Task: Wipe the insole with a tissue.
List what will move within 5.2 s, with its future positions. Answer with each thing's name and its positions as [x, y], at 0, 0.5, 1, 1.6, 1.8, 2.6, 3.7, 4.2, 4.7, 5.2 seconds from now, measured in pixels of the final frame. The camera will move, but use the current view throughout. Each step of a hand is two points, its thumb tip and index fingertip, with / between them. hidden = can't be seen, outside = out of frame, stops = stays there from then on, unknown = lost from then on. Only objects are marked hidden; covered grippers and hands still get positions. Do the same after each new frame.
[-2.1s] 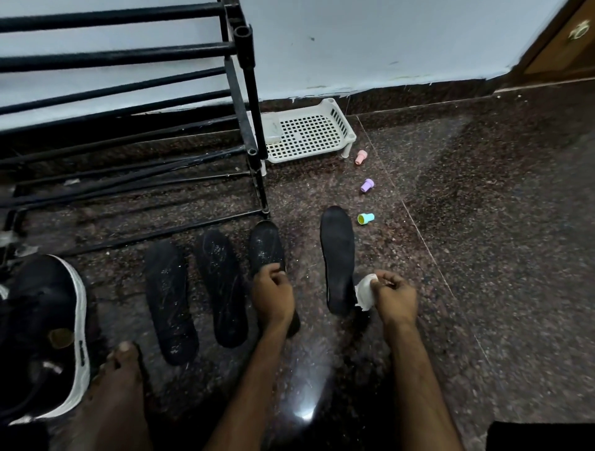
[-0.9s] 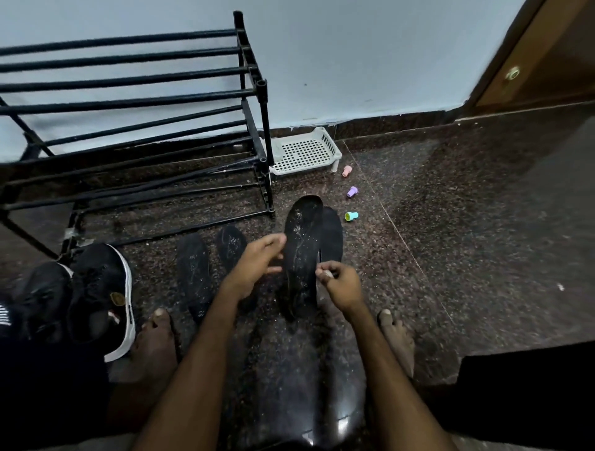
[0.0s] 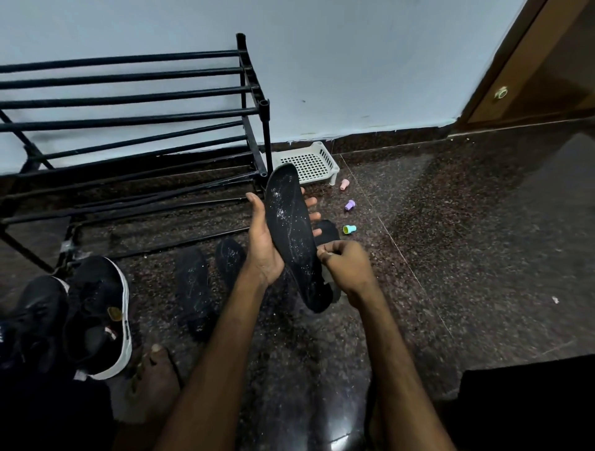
black insole: [295, 236] [304, 249] [285, 212] [291, 229] [301, 243] [276, 228] [313, 283] [315, 281] [315, 281] [310, 281]
white tissue: [325, 272] [296, 195] [302, 231] [320, 315] [336, 263] [343, 334] [338, 199] [337, 205] [337, 206] [314, 197]
left hand: [259, 192]/[305, 196] [279, 190]/[320, 194] [259, 184]/[310, 187] [262, 184]/[313, 192] [276, 188]/[323, 201] [239, 182]/[290, 185] [308, 217]/[341, 230] [310, 212]/[343, 224] [308, 213]/[339, 225] [305, 212]/[335, 222]
right hand: [320, 251]/[315, 259] [302, 187]/[319, 180] [307, 229]/[324, 225] [326, 301]/[331, 299] [333, 258]/[344, 256] [343, 321]/[350, 322] [337, 202]/[339, 192] [340, 211]/[339, 205] [341, 206]/[343, 203] [320, 204]/[318, 198]

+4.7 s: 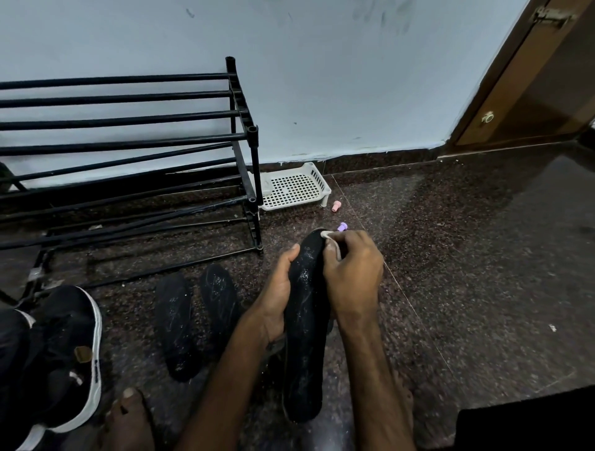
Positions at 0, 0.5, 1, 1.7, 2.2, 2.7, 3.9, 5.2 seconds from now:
white tissue: [329, 239] [304, 230] [301, 244] [302, 244] [326, 239] [309, 234] [315, 245] [289, 257]
right hand: [333, 239]/[335, 235] [311, 237]/[309, 230] [306, 246]/[303, 239] [308, 245]/[306, 238] [329, 241]/[330, 235] [314, 237]/[313, 232] [317, 244]/[318, 239] [290, 258]/[291, 255]

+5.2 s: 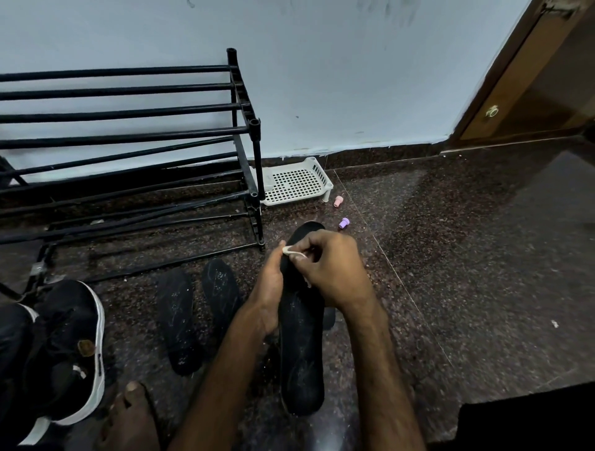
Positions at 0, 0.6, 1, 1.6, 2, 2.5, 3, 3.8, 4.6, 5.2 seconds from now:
white tissue: [292, 252] [308, 242] [301, 249] [323, 243] [312, 246] [326, 230] [311, 250] [298, 250] [320, 230] [314, 251]
left hand: [291, 241]/[326, 253] [298, 241]/[334, 253] [295, 241]/[330, 256] [291, 239]/[332, 256] [294, 240]/[334, 256] [294, 238]/[335, 256] [294, 239]/[335, 254] [295, 241]/[332, 255] [296, 239]/[334, 260] [297, 240]/[341, 258]
right hand: [293, 253]/[294, 250] [309, 242]/[309, 241] [301, 247]/[302, 248] [323, 242]/[323, 244] [311, 246]/[314, 248] [328, 229]/[328, 227] [308, 250]/[311, 253] [295, 248]/[298, 250] [324, 233]/[323, 229] [313, 249]/[315, 250]

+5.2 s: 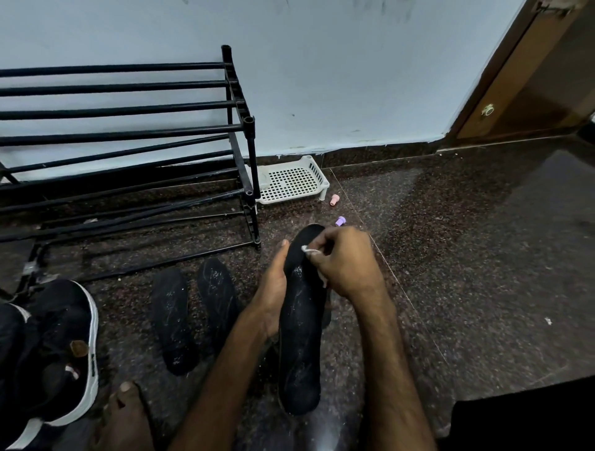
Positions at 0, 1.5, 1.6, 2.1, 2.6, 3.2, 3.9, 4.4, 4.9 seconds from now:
black insole: [301, 316] [296, 297] [297, 298] [302, 299] [293, 297] [298, 301] [296, 295] [305, 291] [300, 292]
white tissue: [309, 250] [316, 251] [314, 256] [316, 246] [303, 269] [300, 272] [304, 276] [307, 246] [306, 275]
left hand: [292, 239]/[336, 257] [281, 239]/[326, 260] [284, 238]/[328, 264] [291, 238]/[331, 258] [280, 239]/[316, 254] [286, 240]/[325, 253] [285, 241]/[322, 253] [290, 240]/[328, 248] [287, 238]/[329, 250]
right hand: [308, 248]/[310, 249] [318, 251]/[317, 250] [317, 254]/[316, 256] [317, 246]/[317, 246] [302, 266]/[308, 270] [291, 253]/[295, 256] [292, 256]/[298, 260] [304, 243]/[306, 244] [292, 255]/[296, 256]

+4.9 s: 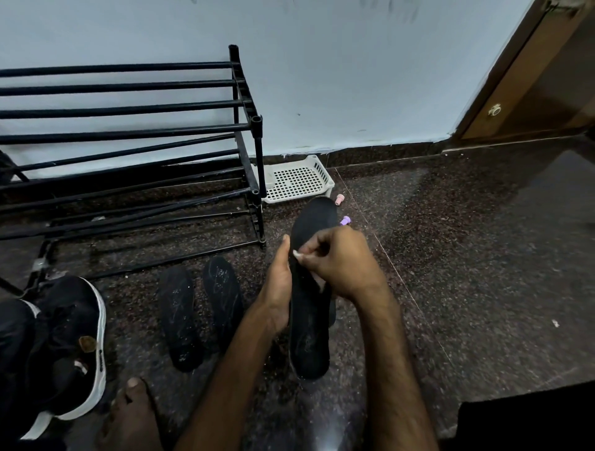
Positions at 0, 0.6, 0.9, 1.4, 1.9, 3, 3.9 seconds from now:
white tissue: [312, 273] [307, 242] [309, 241] [303, 244] [329, 230] [336, 224] [339, 225]
left hand: [294, 236]/[336, 249] [294, 233]/[338, 244] [297, 234]/[338, 246] [295, 235]/[338, 246] [297, 231]/[340, 253] [301, 238]/[342, 263] [307, 240]/[343, 267]
right hand: [299, 253]/[302, 254] [308, 240]/[310, 242] [309, 239]/[311, 241] [304, 241]/[306, 240] [330, 232]/[332, 231] [339, 225]/[339, 222] [341, 226]/[341, 223]

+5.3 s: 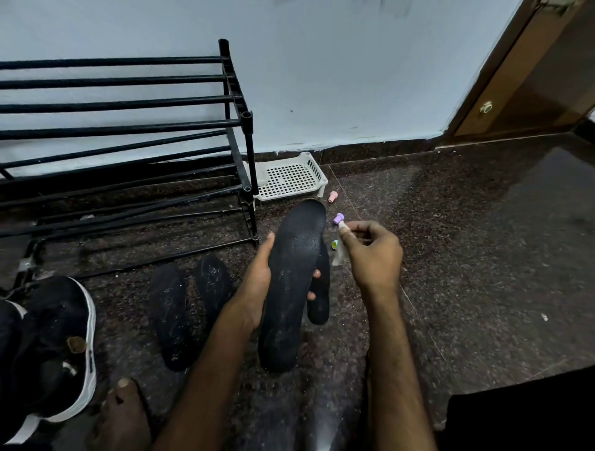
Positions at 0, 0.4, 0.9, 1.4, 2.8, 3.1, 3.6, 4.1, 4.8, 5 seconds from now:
black insole: [290, 284] [289, 287] [288, 285] [281, 279] [273, 279] [275, 280] [269, 278] [269, 279] stops
white tissue: [340, 245] [337, 231] [356, 218] [336, 239] [311, 272] [310, 229] [300, 263] [300, 260] [314, 273] [306, 264]
left hand: [279, 232]/[321, 254] [279, 232]/[321, 255] [284, 231]/[319, 258] [271, 226]/[312, 250] [263, 230]/[300, 253] [269, 230]/[299, 253] [264, 226]/[294, 250] [264, 226]/[294, 250] [247, 231]/[288, 243] [250, 233]/[291, 247]
right hand: [344, 226]/[345, 227] [341, 229]/[341, 227] [359, 219]/[361, 215] [337, 230]/[340, 232] [314, 260]/[316, 261] [320, 215]/[321, 212] [305, 258]/[299, 257] [303, 258]/[297, 251] [315, 258]/[316, 259] [308, 251]/[308, 249]

